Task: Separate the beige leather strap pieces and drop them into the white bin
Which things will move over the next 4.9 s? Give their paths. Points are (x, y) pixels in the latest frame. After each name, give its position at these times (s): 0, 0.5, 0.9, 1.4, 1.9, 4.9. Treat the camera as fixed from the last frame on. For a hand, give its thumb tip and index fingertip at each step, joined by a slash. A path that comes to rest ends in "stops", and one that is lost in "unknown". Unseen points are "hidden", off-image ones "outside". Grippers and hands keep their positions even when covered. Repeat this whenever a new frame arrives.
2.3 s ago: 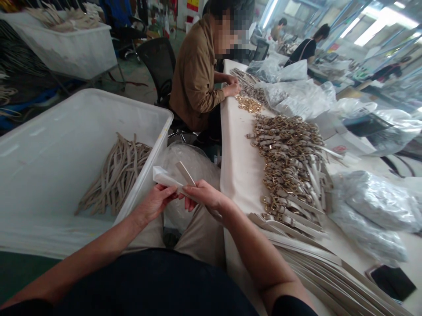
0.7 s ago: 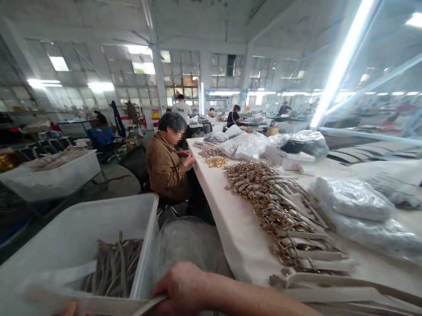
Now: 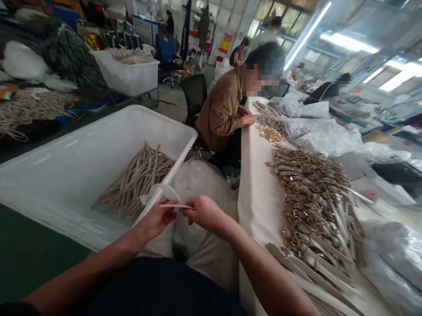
beige leather strap: (169, 191) (173, 191) (180, 194) (177, 197) (163, 235) hidden
beige leather strap: (185, 207) (189, 203) (198, 192) (190, 211) (198, 217) outside
translucent plastic sleeve: (157, 191) (163, 187) (171, 190) (173, 194) (150, 205) hidden
left hand: (175, 200)/(169, 200) (172, 194)/(166, 195) (179, 196)/(173, 196) (182, 205)/(181, 204) (148, 166)/(152, 161) unknown
right hand: (187, 213)/(189, 220) (185, 208)/(186, 215) (190, 192)/(186, 198) (185, 209)/(180, 207) (198, 244)/(188, 234) outside

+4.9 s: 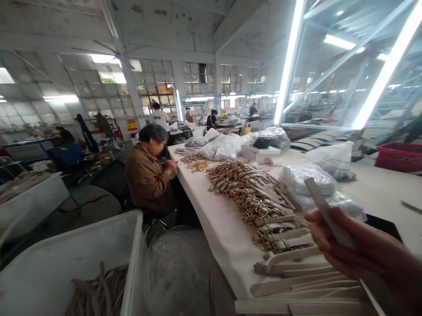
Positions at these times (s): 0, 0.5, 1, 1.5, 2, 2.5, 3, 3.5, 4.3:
beige leather strap: (353, 253) (342, 252) outside outside outside outside (298, 315) (225, 305) (246, 312)
translucent plastic sleeve: hidden hidden hidden hidden hidden hidden (157, 285) (170, 293) (150, 282)
right hand: (329, 203)/(302, 215) (328, 227)/(307, 235) (255, 237)/(249, 244) (253, 244)/(249, 249) (253, 244)/(250, 249) (253, 245)/(249, 250) (249, 234)/(242, 240) (164, 266)/(161, 276) (182, 305)/outside

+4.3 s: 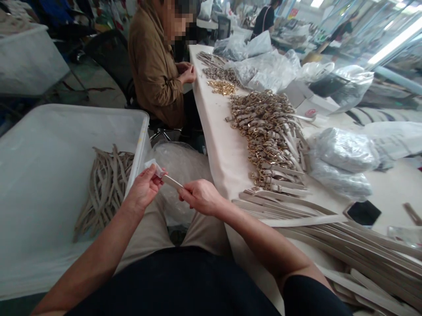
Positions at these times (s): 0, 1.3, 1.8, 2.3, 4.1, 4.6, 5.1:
beige leather strap: (228, 212) (118, 192) (137, 188) (156, 185) (256, 208) (282, 209) (245, 191)
translucent plastic sleeve: (155, 169) hidden hidden hidden (192, 147) (201, 150) (218, 127)
right hand: (179, 191)/(182, 201) (135, 202)/(142, 205) unknown

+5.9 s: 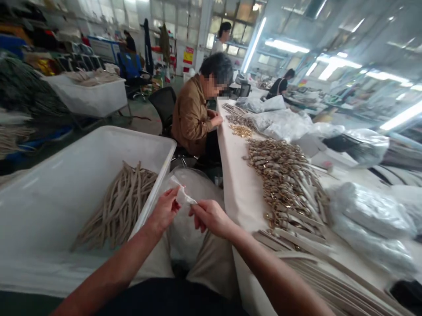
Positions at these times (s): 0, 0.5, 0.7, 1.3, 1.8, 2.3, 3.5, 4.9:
beige leather strap: (201, 211) (188, 260) (178, 262) (171, 261) (177, 245) (177, 251) (183, 255) (187, 258)
translucent plastic sleeve: (183, 194) (153, 191) (147, 194) (153, 203) (168, 182) (163, 193) (169, 195) (174, 198)
left hand: (181, 187)/(181, 187) (155, 182)/(153, 182) (150, 190)/(149, 190) (153, 187)/(152, 189) (173, 200)/(176, 200) (169, 194)/(169, 195) (173, 195)/(172, 195) (176, 194)/(176, 188)
right hand: (191, 208)/(191, 220) (159, 214)/(156, 228) (152, 214)/(150, 228) (159, 244)/(158, 255) (168, 209)/(166, 222) (166, 218)/(164, 228) (172, 213)/(169, 221) (175, 211)/(172, 219)

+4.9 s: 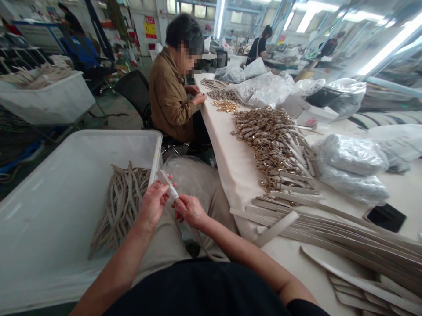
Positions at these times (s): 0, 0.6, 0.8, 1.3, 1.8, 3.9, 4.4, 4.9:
beige leather strap: (194, 237) (202, 250) (200, 255) (186, 207) (188, 191) hidden hidden hidden
translucent plastic sleeve: (169, 188) (170, 194) (184, 202) (183, 192) (175, 182) hidden hidden hidden
small bunch of beige leather straps: hidden hidden hidden hidden hidden (319, 226) (316, 221) (301, 208)
left hand: (170, 184)/(169, 178) (171, 184)/(173, 185) (184, 181)/(183, 182) (184, 177)/(186, 180) (166, 171)/(170, 171) unknown
right hand: (174, 200)/(173, 208) (176, 187)/(176, 191) (168, 176)/(168, 182) (194, 147)/(185, 153) (221, 240)/(220, 210) (311, 232)/(304, 219) (314, 227)/(307, 215) (300, 214)/(300, 219)

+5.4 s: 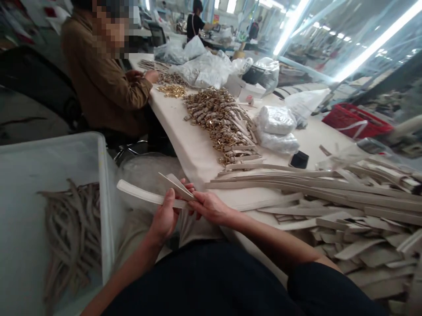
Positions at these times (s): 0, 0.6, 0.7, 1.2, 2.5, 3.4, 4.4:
small bunch of beige leather straps: (191, 204) (186, 205) (186, 206) (189, 207) (167, 220) (182, 190) (186, 194)
left hand: (175, 188)/(182, 181) (174, 192)/(185, 185) (174, 192)/(185, 186) (151, 184)/(162, 178) (138, 197)/(152, 186) (129, 181)/(138, 187) unknown
right hand: (188, 204)/(189, 208) (179, 196)/(182, 211) (179, 197)/(180, 210) (191, 202)/(194, 207) (146, 212)/(156, 220) (169, 170)/(170, 180) (165, 173)/(166, 182)

